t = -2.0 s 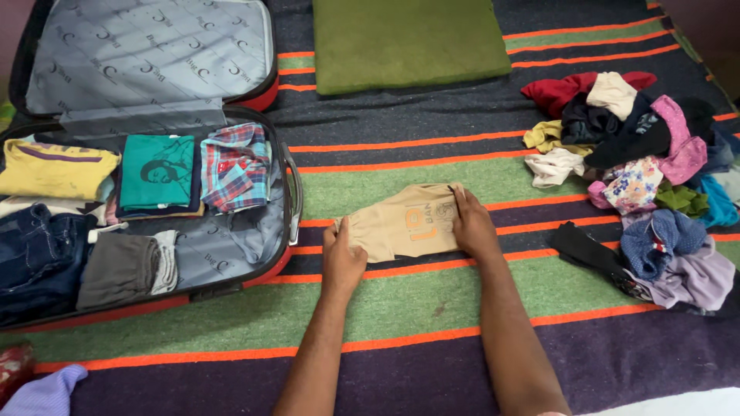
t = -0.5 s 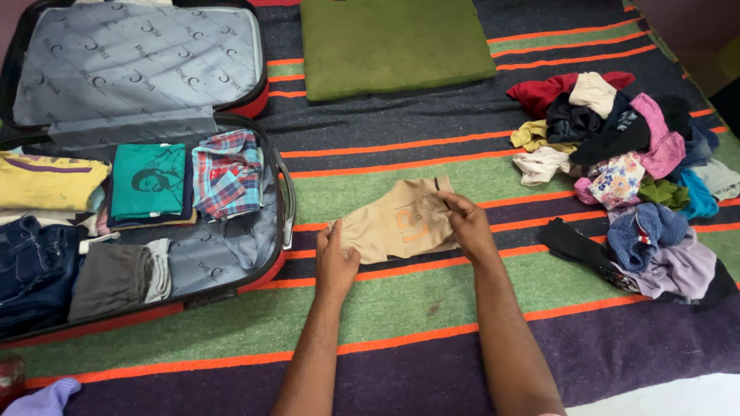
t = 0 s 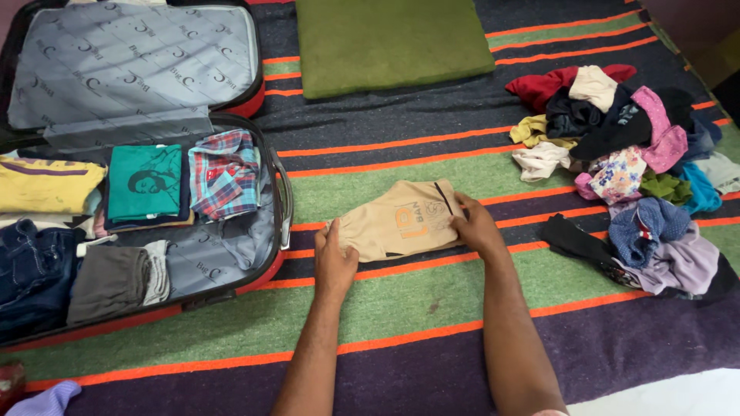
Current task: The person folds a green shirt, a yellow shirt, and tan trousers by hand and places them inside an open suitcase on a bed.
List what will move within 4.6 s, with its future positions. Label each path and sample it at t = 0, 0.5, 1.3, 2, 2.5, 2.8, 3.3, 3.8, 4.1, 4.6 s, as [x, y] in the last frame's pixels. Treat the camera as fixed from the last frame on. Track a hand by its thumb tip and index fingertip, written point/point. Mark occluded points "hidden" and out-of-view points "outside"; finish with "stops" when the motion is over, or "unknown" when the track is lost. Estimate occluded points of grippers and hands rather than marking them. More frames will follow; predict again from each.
left hand: [352, 249]/[334, 220] [348, 269]/[347, 246] [340, 256]/[343, 239] [387, 256]/[368, 230] [364, 257]/[359, 241] [347, 236]/[340, 229] [340, 243]/[340, 218] [344, 245]/[350, 226] [347, 237]/[317, 214] [341, 258]/[357, 255]
right hand: [451, 219]/[456, 198] [461, 250]/[453, 227] [481, 215]/[470, 203] [426, 226]/[437, 200] [456, 239]/[462, 209] [459, 200]/[460, 199] [466, 199]/[481, 173] [441, 228]/[441, 223] [470, 207]/[468, 198] [433, 218]/[452, 176]

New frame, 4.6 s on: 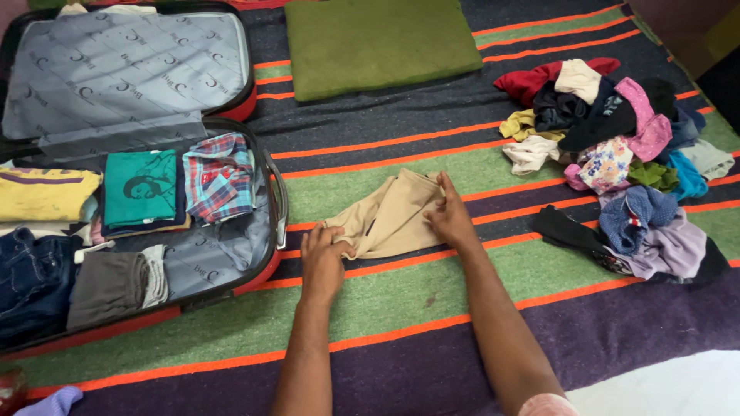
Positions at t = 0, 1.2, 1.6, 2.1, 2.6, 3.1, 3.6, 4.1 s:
tan printed trousers: [388, 217] [388, 220] [389, 219] [390, 219] [389, 218] [388, 220] [361, 224] [358, 221]
left hand: [335, 257]/[351, 254] [348, 257]/[351, 251] [351, 251]/[348, 239] [412, 277]/[398, 240] [411, 277]/[398, 241] [409, 278]/[397, 242] [407, 280]/[397, 241] [375, 268]/[374, 259]
right hand: [426, 214]/[443, 173] [445, 226]/[453, 211] [442, 226]/[455, 217] [439, 221]/[451, 213] [434, 218]/[433, 212] [437, 221]/[445, 205] [383, 226]/[375, 212] [369, 239]/[357, 224]

